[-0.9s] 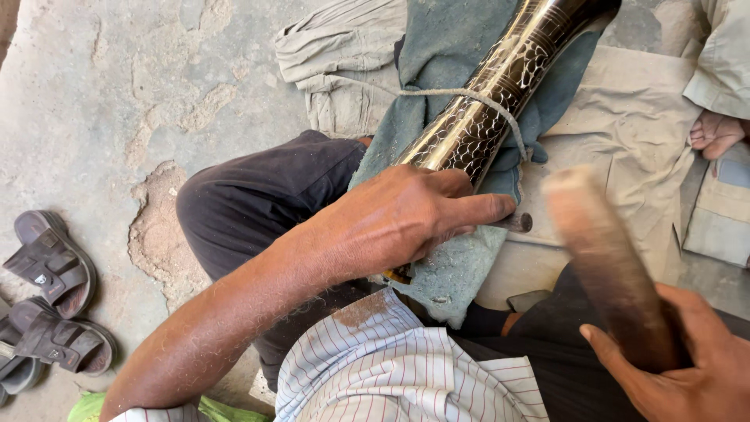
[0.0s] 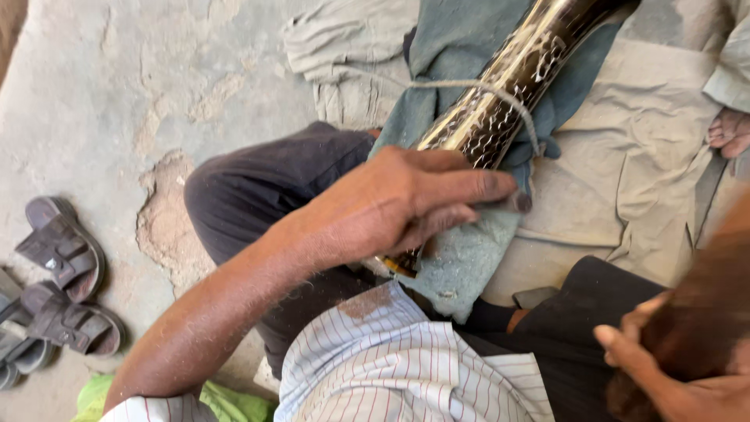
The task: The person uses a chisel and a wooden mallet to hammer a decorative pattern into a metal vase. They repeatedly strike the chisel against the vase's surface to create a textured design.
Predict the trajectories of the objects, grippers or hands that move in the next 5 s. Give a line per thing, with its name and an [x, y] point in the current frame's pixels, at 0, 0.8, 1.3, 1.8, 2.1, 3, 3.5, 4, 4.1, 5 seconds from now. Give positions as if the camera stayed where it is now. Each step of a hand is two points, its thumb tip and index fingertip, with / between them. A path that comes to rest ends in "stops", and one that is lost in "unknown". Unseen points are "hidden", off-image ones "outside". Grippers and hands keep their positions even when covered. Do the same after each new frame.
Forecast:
small metal chisel: [506, 202] [502, 195] [490, 201] [470, 175] [487, 181] [488, 191] [456, 161] [453, 162] [455, 165] [450, 173]
wooden mallet stick: [696, 319] [735, 278] [617, 269] [745, 295] outside [642, 248] [731, 336] [694, 136] [641, 167] [650, 188]
left hand: [474, 217]/[514, 186] [477, 215]/[508, 178] [478, 220]/[508, 188] [463, 199]/[488, 150] [466, 201]/[498, 158] [468, 206]/[503, 169] [453, 188]/[473, 137] [448, 187]/[464, 135] [447, 192]/[466, 140] [446, 195]/[467, 152]
right hand: [613, 344]/[634, 313] [640, 315]/[664, 309] [643, 340]/[655, 304] [657, 319]/[675, 309] [676, 289]/[708, 266] [654, 315]/[670, 291] [665, 299]/[686, 290] [682, 251]/[700, 238] [681, 253]/[699, 239] [692, 241]/[707, 226]

